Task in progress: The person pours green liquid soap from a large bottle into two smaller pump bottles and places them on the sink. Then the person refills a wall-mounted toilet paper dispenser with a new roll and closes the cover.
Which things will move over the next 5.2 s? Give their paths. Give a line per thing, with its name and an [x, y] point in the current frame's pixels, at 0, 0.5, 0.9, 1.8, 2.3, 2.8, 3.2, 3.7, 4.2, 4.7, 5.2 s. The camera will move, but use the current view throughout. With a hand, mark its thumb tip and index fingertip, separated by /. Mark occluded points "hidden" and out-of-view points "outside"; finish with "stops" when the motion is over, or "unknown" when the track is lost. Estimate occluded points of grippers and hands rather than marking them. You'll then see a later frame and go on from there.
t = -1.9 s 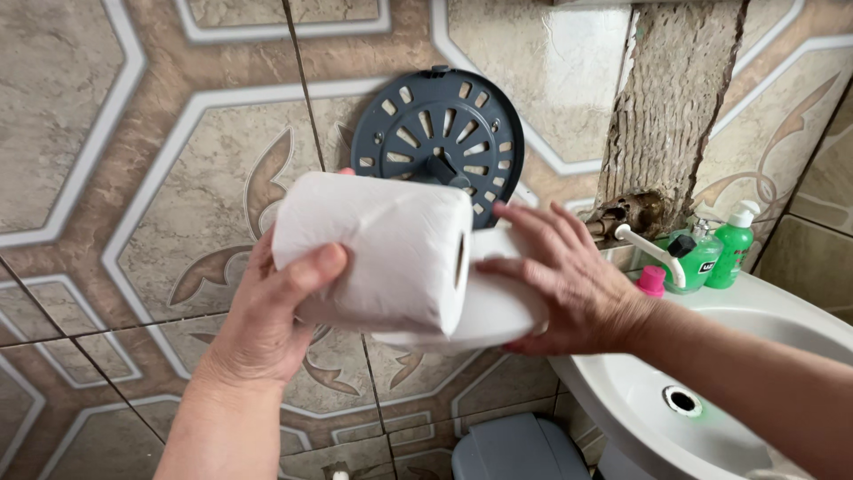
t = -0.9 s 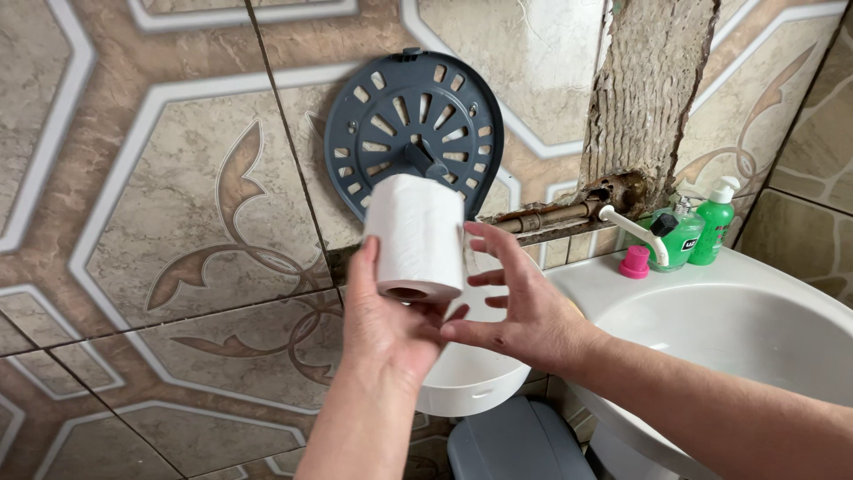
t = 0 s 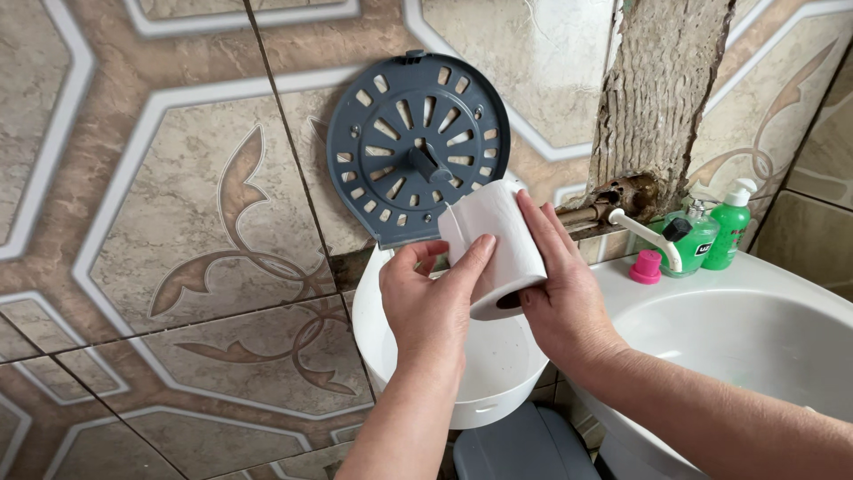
white toilet paper roll: [493, 248] [499, 256] [501, 253] [511, 235] [439, 187] [438, 177] [433, 179] [432, 174] [430, 180] [451, 181] [489, 165]
left hand: [482, 236]/[458, 248] [449, 235]/[461, 255] [445, 224]/[462, 251] [431, 248]/[430, 253] [383, 255]/[382, 259] [385, 258]/[355, 263] [420, 197]/[407, 178] [420, 208]/[389, 187] [443, 208]/[398, 178] [455, 234]/[428, 182] [411, 196]/[452, 203]
right hand: [535, 293]/[524, 194] [544, 291]/[524, 201] [540, 288]/[509, 204] [555, 229]/[522, 194] [456, 219]/[432, 206] [467, 177]/[429, 140] [486, 211]/[450, 160] [496, 198]/[445, 151] [454, 221]/[416, 145] [499, 260]/[474, 116] [506, 221]/[528, 126]

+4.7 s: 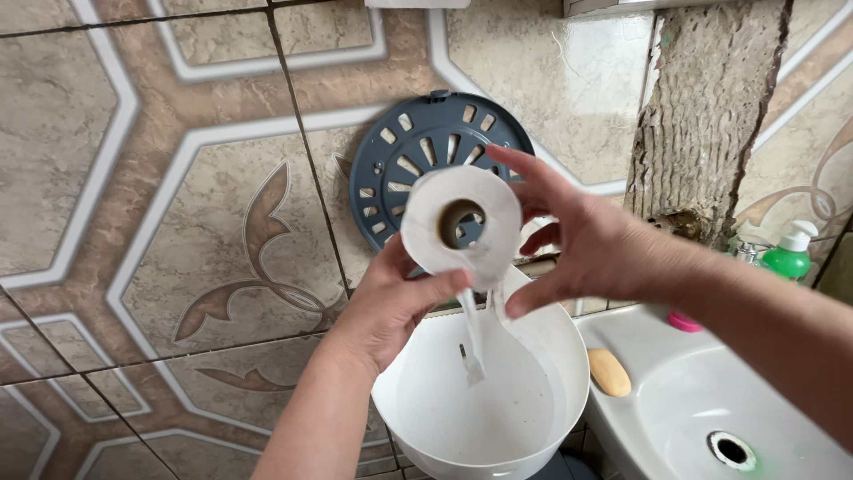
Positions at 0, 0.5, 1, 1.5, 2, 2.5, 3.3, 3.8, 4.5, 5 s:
white toilet paper roll: [461, 224] [502, 211] [455, 227] [443, 212] [451, 206] [449, 219] stops
white plastic dispenser cover: [482, 384] [482, 384] [482, 384] [482, 384] [482, 384] [467, 369] [460, 374] [470, 378] [483, 370] [485, 281]
left hand: [464, 281]/[440, 220] [420, 239]/[465, 241] [433, 248]/[422, 229] [429, 227]/[417, 203] [456, 258]/[445, 184] [491, 460]/[472, 433] [501, 479]/[476, 424] outside/[508, 365] [466, 353]/[485, 318] [436, 318]/[398, 225]
right hand: [510, 311]/[487, 158] [518, 269]/[544, 167] [448, 278]/[462, 184] [472, 282]/[454, 187] [480, 266]/[454, 177] [552, 354]/[567, 320] [554, 385]/[562, 365] [528, 444]/[550, 344] [531, 384]/[544, 322] [533, 245]/[540, 213]

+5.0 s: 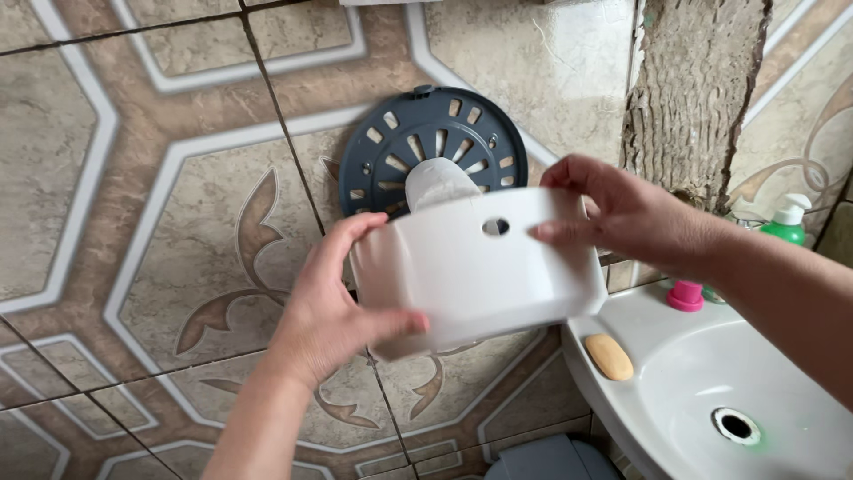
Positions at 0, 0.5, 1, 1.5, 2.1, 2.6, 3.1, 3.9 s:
white plastic dispenser cover: [476, 271] [441, 217] [438, 179] [437, 198] [432, 206] stops
left hand: [430, 311]/[386, 220] [417, 248]/[358, 175] [395, 148]/[354, 121] [344, 271]/[357, 271] [459, 273]/[461, 276] [456, 320]/[459, 320] [461, 343]/[456, 343] [455, 220]/[452, 207]
right hand: [523, 231]/[529, 199] [504, 232]/[529, 148] [488, 147]/[504, 77] [486, 165]/[500, 96] [512, 212]/[543, 140] [509, 248]/[553, 164] [515, 264]/[553, 171] [496, 167]/[505, 106]

